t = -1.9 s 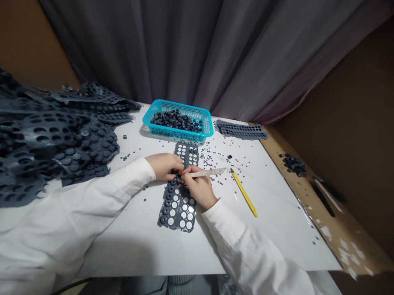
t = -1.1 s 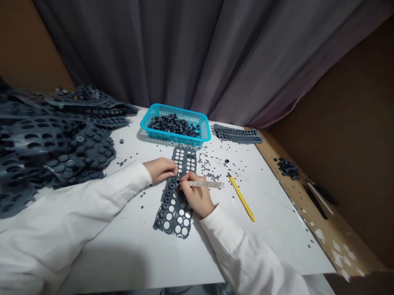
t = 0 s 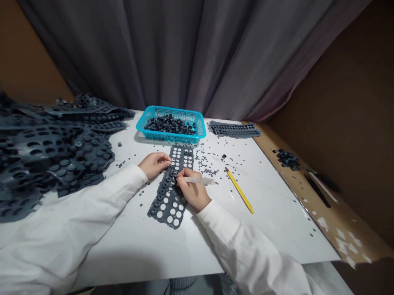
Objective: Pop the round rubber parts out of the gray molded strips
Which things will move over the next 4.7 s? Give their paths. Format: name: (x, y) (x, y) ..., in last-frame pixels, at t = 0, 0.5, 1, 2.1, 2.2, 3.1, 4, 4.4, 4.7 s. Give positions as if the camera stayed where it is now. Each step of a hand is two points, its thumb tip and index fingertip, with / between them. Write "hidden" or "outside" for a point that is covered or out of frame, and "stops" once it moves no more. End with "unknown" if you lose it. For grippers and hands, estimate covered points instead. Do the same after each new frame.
white craft knife: (196, 180) (204, 178) (196, 187) (209, 201) (211, 179) (195, 184) (193, 187) (198, 186) (203, 189)
left hand: (174, 164)/(171, 164) (175, 168)/(174, 167) (166, 186)/(166, 179) (169, 182)/(171, 178) (168, 183)/(172, 179) (168, 184)/(171, 183) (167, 173)/(166, 172) (162, 170)/(161, 167) (162, 171)/(164, 174)
right hand: (180, 175)/(178, 182) (183, 174)/(180, 178) (185, 169)/(182, 167) (190, 187)/(181, 190) (192, 168)/(182, 172) (177, 180)/(179, 184) (177, 181)/(179, 185) stops

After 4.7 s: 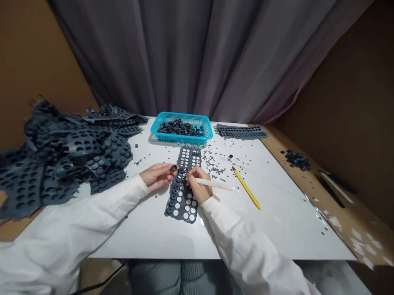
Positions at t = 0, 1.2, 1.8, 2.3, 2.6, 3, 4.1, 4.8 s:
white craft knife: (211, 184) (292, 157) (292, 146) (221, 185) (210, 178) (204, 180) (211, 185) (208, 188)
left hand: (175, 166)/(176, 169) (178, 196)/(171, 197) (171, 182)/(173, 179) (176, 215)/(176, 220) (182, 219)/(183, 218) (175, 188)/(180, 185) unknown
right hand: (190, 175)/(189, 177) (292, 149)/(304, 149) (278, 129)/(273, 131) (202, 175)/(195, 179) (192, 178)/(196, 185) (190, 180)/(193, 187) (193, 183)/(197, 189) (190, 188)/(196, 193)

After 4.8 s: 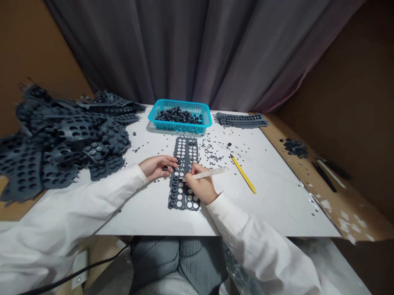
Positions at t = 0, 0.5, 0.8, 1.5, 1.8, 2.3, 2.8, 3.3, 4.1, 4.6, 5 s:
white craft knife: (206, 174) (206, 175) (205, 177) (207, 177) (208, 177) (209, 187) (208, 183) (206, 180) (207, 184) stops
left hand: (171, 164)/(176, 163) (174, 179)/(177, 181) (176, 175)/(176, 177) (176, 169)/(175, 169) (176, 173)/(179, 169) (172, 190)/(175, 181) (171, 185)/(174, 181) (171, 184)/(179, 186) (175, 180)/(174, 181) (173, 184)/(177, 184) (175, 184)/(176, 183)
right hand: (188, 174)/(193, 178) (188, 175)/(194, 179) (188, 176)/(195, 180) (188, 175)/(195, 180) (187, 173)/(194, 180) (186, 185)/(194, 190) (188, 180)/(193, 185) stops

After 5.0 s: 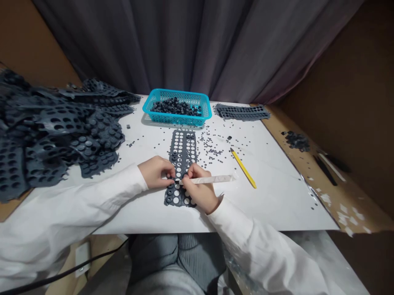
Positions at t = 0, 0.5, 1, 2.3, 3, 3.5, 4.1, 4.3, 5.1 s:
white craft knife: (207, 179) (207, 180) (207, 180) (207, 182) (206, 184) (208, 183) (208, 190) (206, 189) (206, 186)
left hand: (173, 180)/(174, 179) (172, 176)/(172, 177) (169, 185)/(175, 186) (170, 188)/(169, 187) (166, 179)/(167, 180) (169, 181)/(169, 181) (169, 193)/(173, 191) (167, 193)/(175, 193) (167, 185)/(168, 187)
right hand: (186, 177)/(191, 180) (186, 178)/(191, 180) (185, 181)/(191, 183) (185, 182)/(192, 185) (185, 182)/(192, 186) (185, 181)/(192, 185) (184, 188)/(190, 191) stops

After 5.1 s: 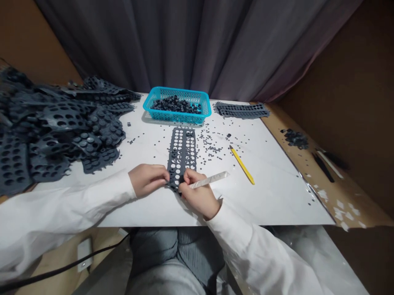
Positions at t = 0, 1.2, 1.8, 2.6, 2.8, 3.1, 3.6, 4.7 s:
white craft knife: (205, 181) (208, 185) (207, 186) (207, 189) (206, 192) (207, 191) (213, 190) (200, 200)
round black rubber part: hidden hidden hidden hidden hidden hidden (166, 178) (183, 171)
left hand: (167, 180)/(168, 183) (169, 186)/(172, 183) (170, 197)/(173, 194) (170, 193)/(172, 195) (170, 189)/(169, 190) (168, 183)/(165, 184) (169, 180)/(168, 180) (180, 165)/(186, 171)
right hand: (183, 185)/(189, 185) (185, 186)/(191, 187) (183, 190)/(190, 191) (184, 191)/(190, 192) (184, 191)/(190, 192) (183, 191)/(191, 192) (186, 180)/(191, 182) (186, 179)/(202, 182)

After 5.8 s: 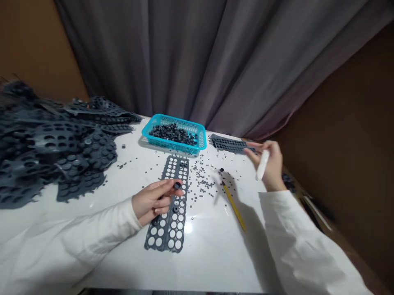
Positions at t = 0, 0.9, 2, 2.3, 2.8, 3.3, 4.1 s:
white craft knife: (263, 164) (223, 198) (217, 208) (217, 210) (221, 212) (218, 210) (221, 208)
round black rubber part: (177, 186) (177, 184) (178, 192) (178, 193) (179, 196) (178, 195) (179, 199)
left hand: (176, 181)/(180, 183) (175, 183)/(177, 185) (181, 193)/(174, 194) (181, 194)/(173, 194) (179, 194)/(173, 197) (180, 195)/(175, 197) (179, 197)/(174, 197)
right hand: (247, 154)/(265, 153) (207, 178)/(201, 168) (189, 199)/(192, 198) (190, 198)/(191, 198) (193, 195)/(194, 193) (190, 200)/(190, 197) (196, 195)/(196, 191)

